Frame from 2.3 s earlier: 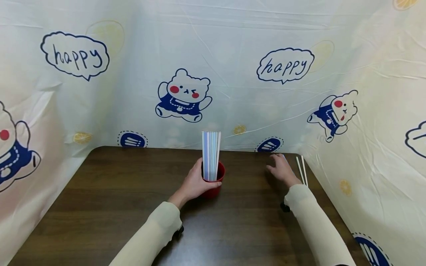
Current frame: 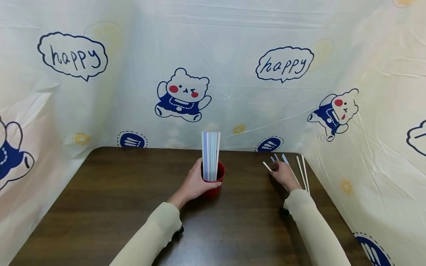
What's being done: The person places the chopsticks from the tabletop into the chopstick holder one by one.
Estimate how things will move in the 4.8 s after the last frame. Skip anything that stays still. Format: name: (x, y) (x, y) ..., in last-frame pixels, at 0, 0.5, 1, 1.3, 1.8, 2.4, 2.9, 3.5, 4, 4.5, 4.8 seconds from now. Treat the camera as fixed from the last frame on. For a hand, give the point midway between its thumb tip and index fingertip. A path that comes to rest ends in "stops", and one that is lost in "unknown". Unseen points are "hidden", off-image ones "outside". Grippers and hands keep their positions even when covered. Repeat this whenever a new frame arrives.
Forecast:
pale pink straw-like chopstick: (281, 183) (271, 190) (254, 187) (247, 182) (248, 150) (235, 146) (220, 157) (218, 158) (218, 157) hidden hidden
right hand: (266, 169) (262, 175) (249, 172) (245, 166) (252, 137) (236, 131) (214, 148) (211, 149) (219, 150) (248, 153) (264, 161)

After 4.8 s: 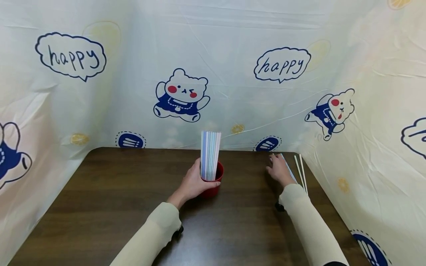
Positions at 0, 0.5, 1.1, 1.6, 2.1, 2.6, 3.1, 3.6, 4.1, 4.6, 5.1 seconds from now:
lavender straw-like chopstick: (283, 179) (283, 179) (276, 177) (266, 184) (258, 174) (245, 156) (241, 139) (227, 149) (220, 157) stops
right hand: (262, 161) (270, 167) (271, 171) (263, 174) (254, 165) (243, 144) (239, 131) (224, 141) (212, 152) (212, 154) (233, 148)

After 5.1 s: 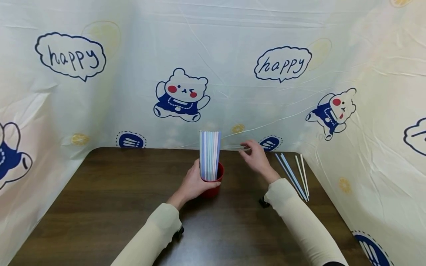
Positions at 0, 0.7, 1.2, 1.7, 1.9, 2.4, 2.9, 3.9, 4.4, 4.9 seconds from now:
lavender straw-like chopstick: (290, 177) (290, 177) (290, 177) (287, 175) (284, 174) (277, 174) (261, 180) (244, 163) (236, 141) (223, 154)
right hand: (233, 148) (265, 157) (271, 164) (272, 167) (273, 166) (268, 165) (258, 169) (241, 144) (236, 124) (219, 144)

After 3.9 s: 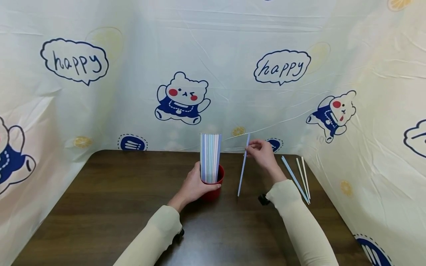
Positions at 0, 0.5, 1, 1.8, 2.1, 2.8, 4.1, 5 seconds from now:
lavender straw-like chopstick: (244, 165) (235, 143) (223, 156) (219, 159) (220, 159) hidden hidden hidden
right hand: (241, 146) (236, 126) (219, 146) (213, 153) (221, 151) (251, 152) (282, 171) (277, 170)

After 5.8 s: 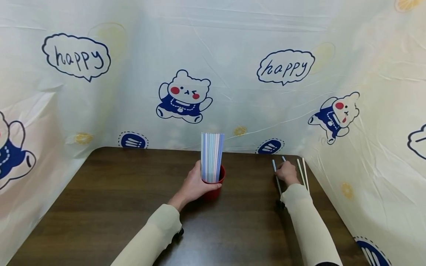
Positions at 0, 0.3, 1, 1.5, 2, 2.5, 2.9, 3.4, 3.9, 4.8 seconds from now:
light blue straw-like chopstick: (278, 182) (274, 186) (252, 161) (239, 143) (224, 154) stops
right hand: (271, 174) (269, 175) (250, 147) (237, 132) (219, 147) (214, 152) (221, 146) (245, 144) (267, 154) (285, 171)

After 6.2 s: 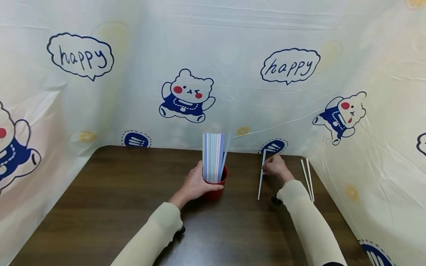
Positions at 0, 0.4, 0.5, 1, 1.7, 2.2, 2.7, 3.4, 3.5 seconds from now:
light blue straw-like chopstick: (262, 174) (252, 159) (250, 153) (238, 143) (222, 158) stops
right hand: (257, 167) (248, 150) (246, 144) (234, 135) (217, 156) (218, 156) (243, 154) (282, 163) (285, 165)

